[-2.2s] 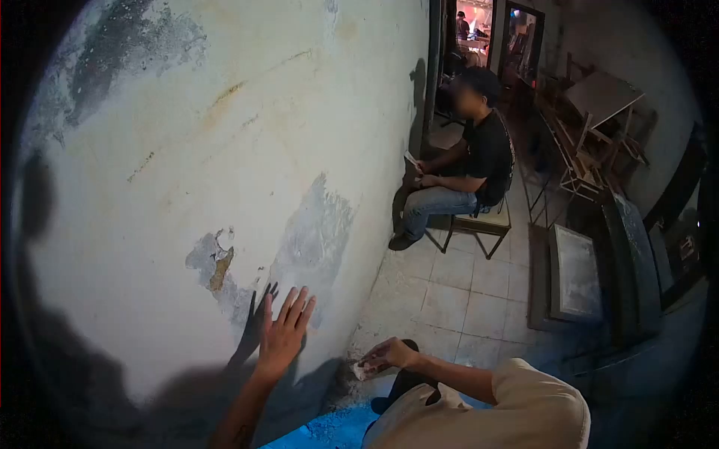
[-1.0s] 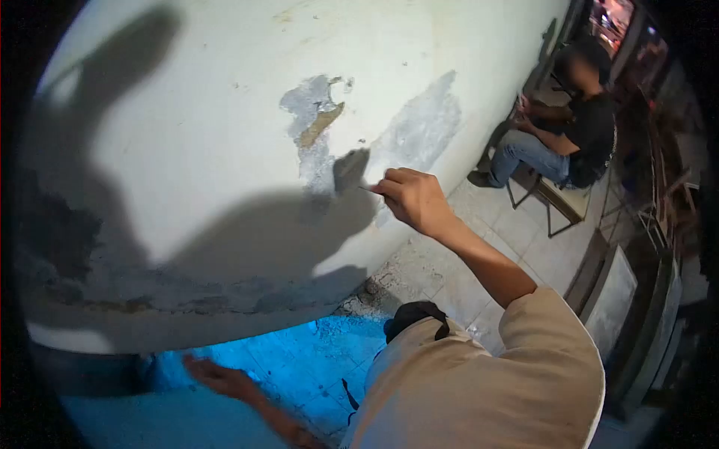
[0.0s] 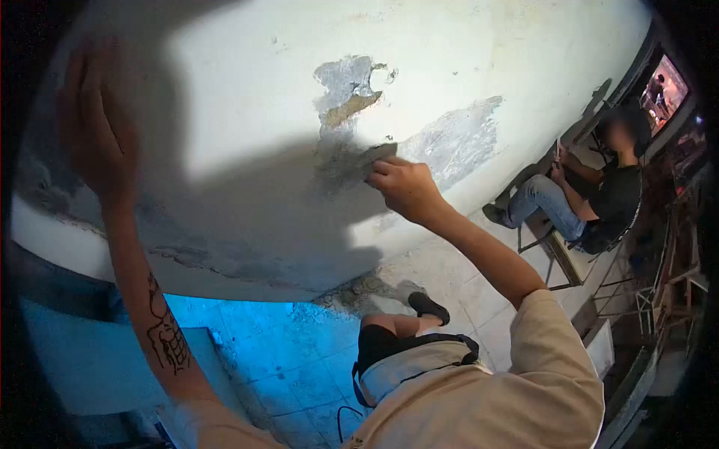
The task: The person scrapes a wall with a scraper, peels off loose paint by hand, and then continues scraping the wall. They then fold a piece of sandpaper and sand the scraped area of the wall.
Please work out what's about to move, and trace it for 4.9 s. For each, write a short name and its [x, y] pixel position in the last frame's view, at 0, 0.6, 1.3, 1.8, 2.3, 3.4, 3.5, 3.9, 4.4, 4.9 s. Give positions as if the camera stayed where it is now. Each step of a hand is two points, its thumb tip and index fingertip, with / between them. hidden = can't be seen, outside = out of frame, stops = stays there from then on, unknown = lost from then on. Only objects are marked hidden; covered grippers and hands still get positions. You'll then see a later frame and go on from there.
flat metal scraper blade: [370, 181] [372, 186] [373, 179] [372, 184] [368, 184] [369, 182] [359, 196] [370, 186] stops
right hand: [385, 184]/[377, 183] [385, 186]/[382, 187] [384, 180]/[382, 180] [386, 182]/[388, 182] [382, 185]/[380, 186] [378, 187]/[372, 186] [372, 195]/[369, 195] [386, 189]/[383, 191] [383, 188]/[382, 189] [379, 191]/[375, 187]

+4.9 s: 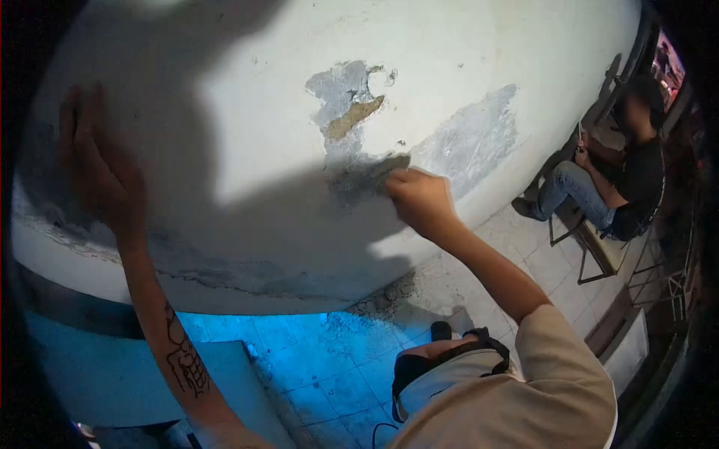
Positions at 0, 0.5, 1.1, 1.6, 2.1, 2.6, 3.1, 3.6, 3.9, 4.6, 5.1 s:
flat metal scraper blade: [386, 191] [384, 197] [400, 181] [380, 201] [380, 207] [388, 203] [377, 213] [379, 211] [378, 213] [373, 213] [358, 223]
right hand: [398, 196]/[394, 192] [399, 198]/[397, 200] [417, 186]/[413, 184] [395, 200]/[395, 202] [383, 203]/[384, 204] [399, 206]/[403, 206] [389, 212]/[392, 211] [387, 210]/[391, 210] [384, 212]/[388, 211] [383, 212]/[386, 213] [369, 221]/[372, 224]

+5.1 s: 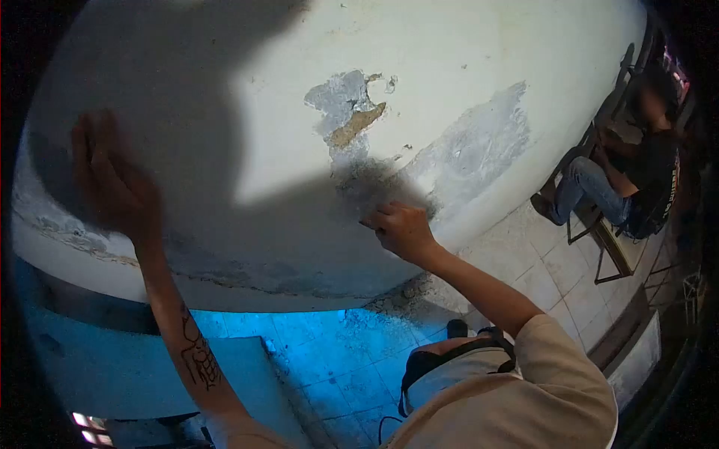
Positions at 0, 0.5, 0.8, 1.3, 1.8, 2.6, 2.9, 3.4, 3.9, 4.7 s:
flat metal scraper blade: [368, 224] [385, 214] [395, 216] [404, 217] [379, 220] [366, 224] [363, 226] [356, 223] [375, 219] [365, 227]
right hand: [380, 223]/[382, 226] [395, 215]/[398, 215] [393, 213]/[398, 215] [393, 215]/[399, 218] [388, 220]/[392, 221] [376, 223]/[379, 224] [373, 224]/[375, 227] [365, 223]/[371, 223] stops

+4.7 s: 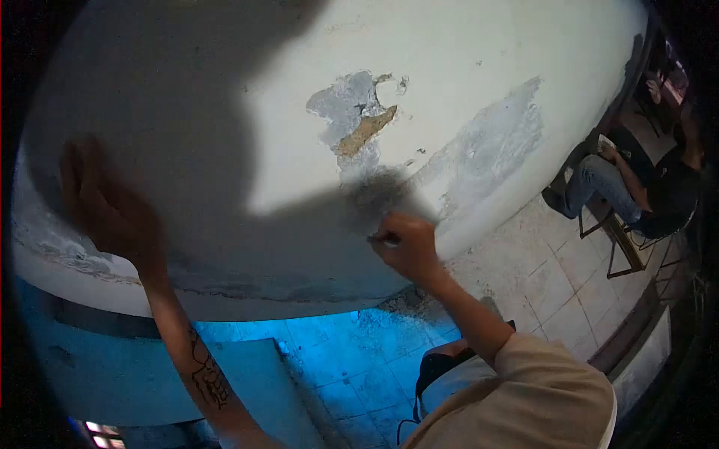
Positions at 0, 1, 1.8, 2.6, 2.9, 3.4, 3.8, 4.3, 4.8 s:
flat metal scraper blade: [379, 239] [398, 222] [370, 238] [450, 370] [551, 295] [645, 342] [588, 327] [432, 331] [447, 399]
folded piece of sandpaper: hidden hidden hidden hidden [275, 261] [657, 391] [591, 397] [320, 372] [379, 443]
left hand: [97, 177]/[91, 138] [98, 173]/[95, 133] [100, 178]/[97, 137] [99, 176]/[89, 137] [329, 244]/[379, 194] unknown
right hand: [381, 238]/[389, 238] [392, 226]/[401, 225] [384, 236]/[385, 236] [452, 371]/[453, 367] [560, 312]/[565, 317] [614, 375]/[630, 375] [564, 364]/[575, 377] [419, 361]/[407, 371] [412, 401]/[420, 411]

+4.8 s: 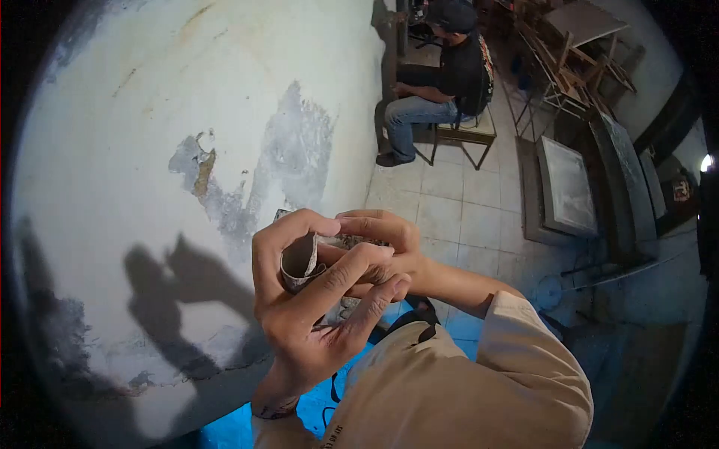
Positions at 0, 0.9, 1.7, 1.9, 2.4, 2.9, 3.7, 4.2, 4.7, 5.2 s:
flat metal scraper blade: [340, 241] [346, 262] [348, 282] [345, 276] [337, 286] [339, 285] [328, 279] [327, 288] [323, 295] [329, 289]
folded piece of sandpaper: [301, 262] [305, 283] [300, 288] [305, 287] [296, 285] [299, 278] [290, 281] [293, 285] [280, 284] [287, 286]
left hand: [392, 277]/[370, 254] [368, 298]/[360, 265] [335, 289]/[331, 283] [328, 276]/[327, 274] [325, 292]/[324, 284] [326, 286]/[322, 285] [320, 290]/[321, 282] [318, 290]/[318, 288] [307, 286]/[306, 282] [318, 296]/[315, 287]
right hand: [331, 270]/[331, 259] [332, 294]/[327, 295] [338, 301]/[327, 300] [340, 297]/[333, 294] [341, 300]/[328, 297] [338, 300]/[329, 296] [334, 300]/[326, 297] [333, 308]/[327, 304] stops

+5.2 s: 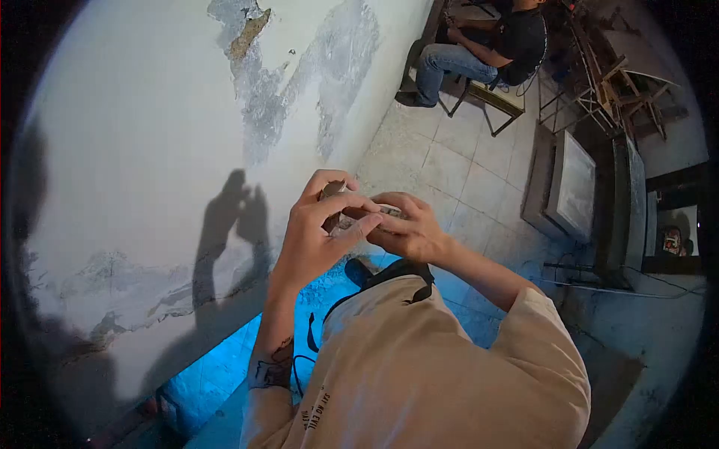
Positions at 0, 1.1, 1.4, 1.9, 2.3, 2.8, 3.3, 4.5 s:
flat metal scraper blade: [373, 213] [328, 224] [302, 151] [281, 152] [283, 202] [291, 190] [352, 284] hidden
folded piece of sandpaper: [333, 200] [273, 235] [260, 290] [255, 302] [261, 303] [267, 296] [298, 282] [279, 275]
left hand: [375, 220]/[370, 207] [311, 227]/[303, 212] [278, 274]/[274, 265] [267, 285]/[268, 279] [274, 286]/[275, 279] [279, 281]/[280, 271] [322, 267]/[329, 251] [307, 258]/[314, 257]
right hand: [374, 236]/[363, 231] [348, 228]/[349, 225] [310, 153]/[307, 145] [283, 154]/[283, 146] [289, 201]/[284, 194] [297, 193]/[296, 180] [358, 305]/[360, 293] [330, 274]/[320, 272]

